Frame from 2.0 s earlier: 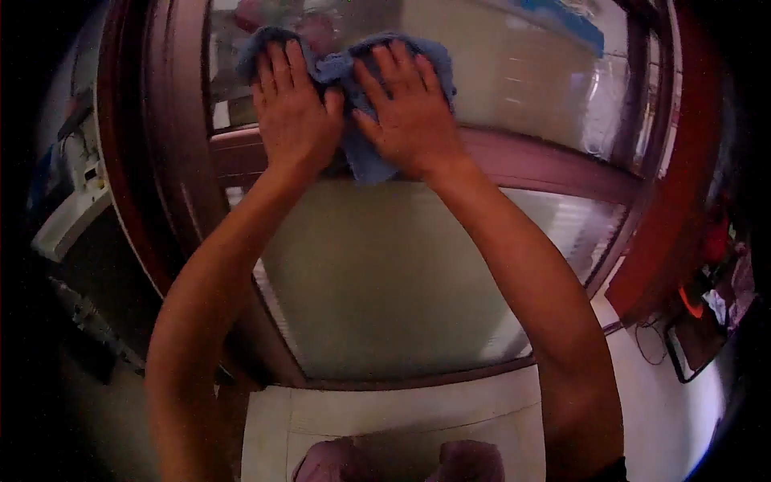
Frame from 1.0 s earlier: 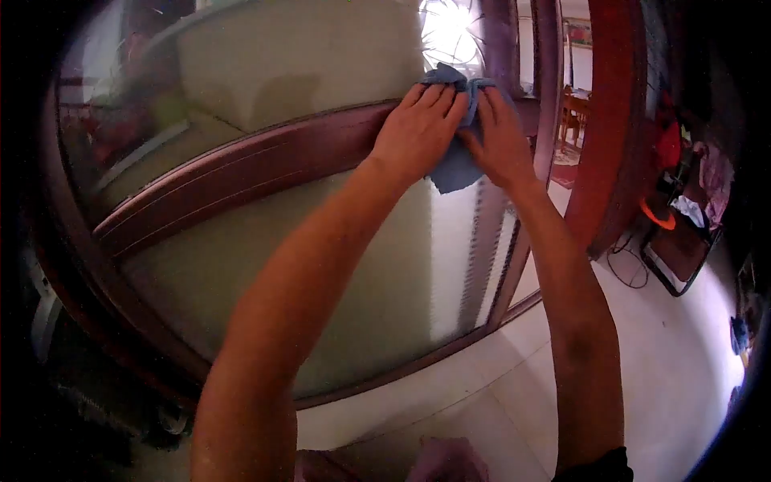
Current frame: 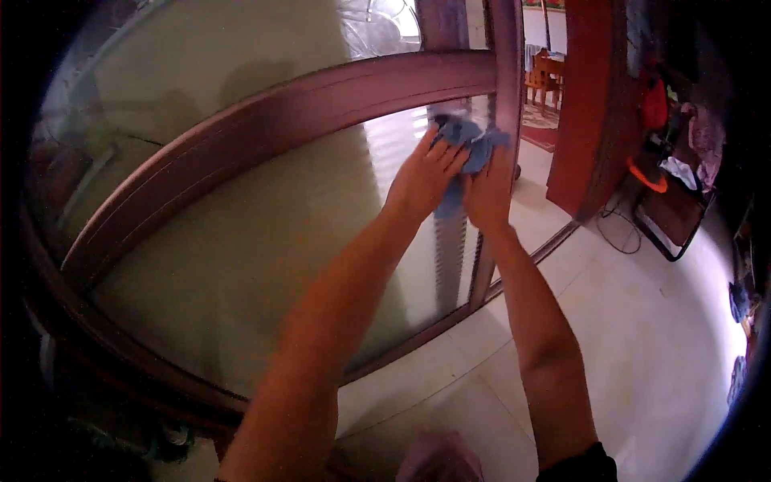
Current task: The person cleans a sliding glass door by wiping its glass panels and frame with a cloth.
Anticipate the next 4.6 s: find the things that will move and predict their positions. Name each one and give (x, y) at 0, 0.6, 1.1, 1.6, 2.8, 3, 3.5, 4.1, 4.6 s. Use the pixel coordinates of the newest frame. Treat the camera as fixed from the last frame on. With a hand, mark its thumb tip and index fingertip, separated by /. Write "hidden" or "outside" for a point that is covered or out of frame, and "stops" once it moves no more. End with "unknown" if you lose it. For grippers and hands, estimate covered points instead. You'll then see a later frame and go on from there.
blue cleaning cloth: (467, 154) (381, 263) (231, 256) (134, 310) (213, 390) (258, 419) (280, 424) (384, 366) (366, 308)
left hand: (446, 176)/(463, 150) (362, 288)/(366, 252) (237, 289)/(198, 268) (152, 334)/(119, 319) (220, 401)/(208, 395) (267, 426)/(265, 421) (267, 416)/(269, 416) (372, 386)/(376, 380) (326, 342)/(306, 327)
right hand: (465, 172)/(491, 148) (386, 277)/(417, 253) (244, 268)/(249, 230) (153, 324)/(133, 300) (231, 397)/(218, 393) (262, 423)/(255, 413) (320, 429)/(323, 426) (380, 381)/(382, 378) (404, 304)/(416, 287)

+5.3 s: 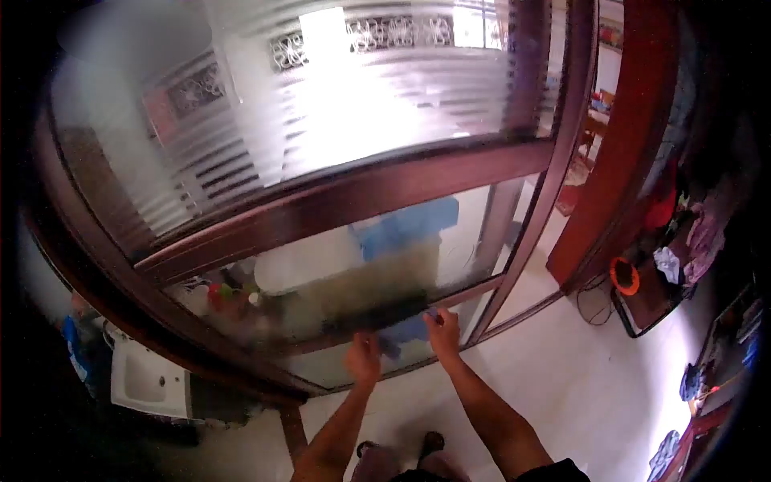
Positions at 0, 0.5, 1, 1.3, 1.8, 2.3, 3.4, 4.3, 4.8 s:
blue cleaning cloth: (404, 331) (395, 265) (423, 255) (471, 259) (563, 157) (562, 112) (214, 205) (293, 209) (399, 174)
brown-framed sliding glass door: (349, 205) (349, 205) (349, 205) (349, 205) (349, 205) (349, 205) (349, 205) (379, 190) (459, 155)
left hand: (373, 339)/(368, 341) (377, 300)/(373, 287) (399, 289)/(413, 265) (452, 289)/(458, 266) (556, 195)/(557, 165) (550, 151)/(547, 118) (213, 245)/(186, 231) (149, 258)/(141, 262) (247, 221)/(216, 225)
right hand: (425, 317)/(435, 314) (414, 277)/(432, 253) (428, 265)/(455, 249) (476, 257)/(500, 246) (560, 166)/(576, 152) (557, 118)/(565, 100) (221, 230)/(192, 210) (290, 235)/(265, 224) (388, 198)/(378, 165)

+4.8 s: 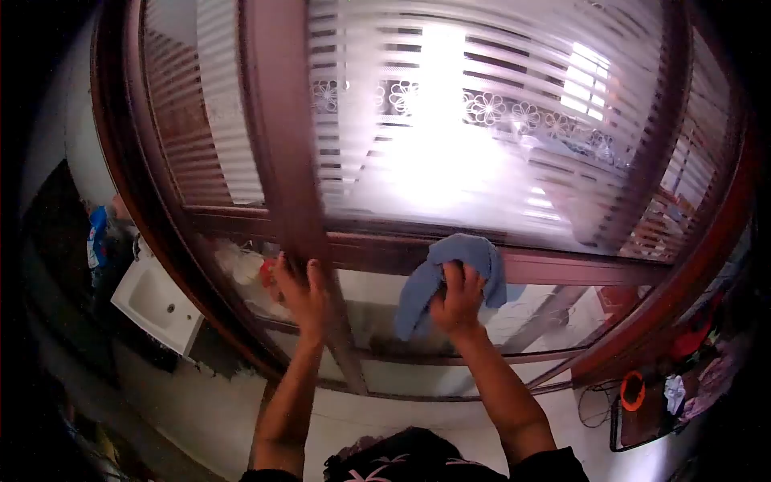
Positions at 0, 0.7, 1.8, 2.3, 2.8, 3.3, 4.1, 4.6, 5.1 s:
blue cleaning cloth: (451, 275) (495, 282) (559, 304) (491, 271) (488, 251) (487, 263) (373, 340) (373, 392) (414, 317)
brown-framed sliding glass door: (512, 264) (604, 272) (660, 279) stops
left hand: (311, 265)/(283, 253) (484, 301)/(460, 268) (532, 309)/(534, 298) (439, 255)/(439, 244) (436, 227)/(423, 219) (436, 236)/(430, 228) (328, 342)/(339, 333) (322, 378)/(323, 368) (315, 281)/(311, 263)
right hand: (434, 289)/(436, 263) (465, 297)/(473, 274) (538, 314)/(561, 295) (500, 275)/(544, 255) (491, 249)/(534, 236) (539, 271)/(553, 255) (434, 343)/(432, 306) (445, 387)/(444, 372) (532, 304)/(535, 291)

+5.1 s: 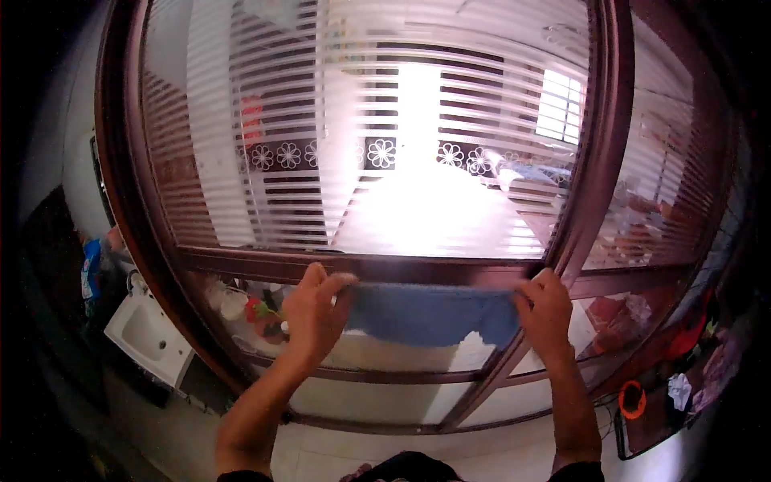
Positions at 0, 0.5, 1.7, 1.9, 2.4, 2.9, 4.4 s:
blue cleaning cloth: (431, 313) (467, 274) (505, 102) (530, 75) (564, 28) outside (350, 25)
left hand: (350, 291)/(348, 276) (415, 262)/(404, 251) (486, 114)/(493, 74) (511, 85)/(532, 48) (570, 36)/(580, 3) outside (341, 41)/(334, 3)
right hand: (519, 297)/(521, 287) (522, 260)/(541, 245) (531, 103)/(568, 66) (556, 73)/(594, 42) (591, 43)/(621, 34) outside (374, 43)/(368, 3)

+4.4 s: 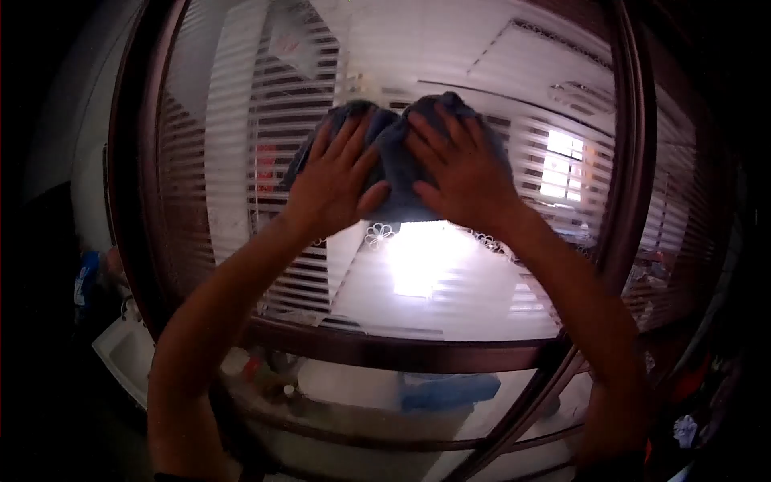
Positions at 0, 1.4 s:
blue cleaning cloth: (395, 159) (309, 268)
left hand: (386, 176)/(379, 127) (300, 274)/(296, 244)
right hand: (418, 183)/(414, 136) (323, 287)/(314, 247)

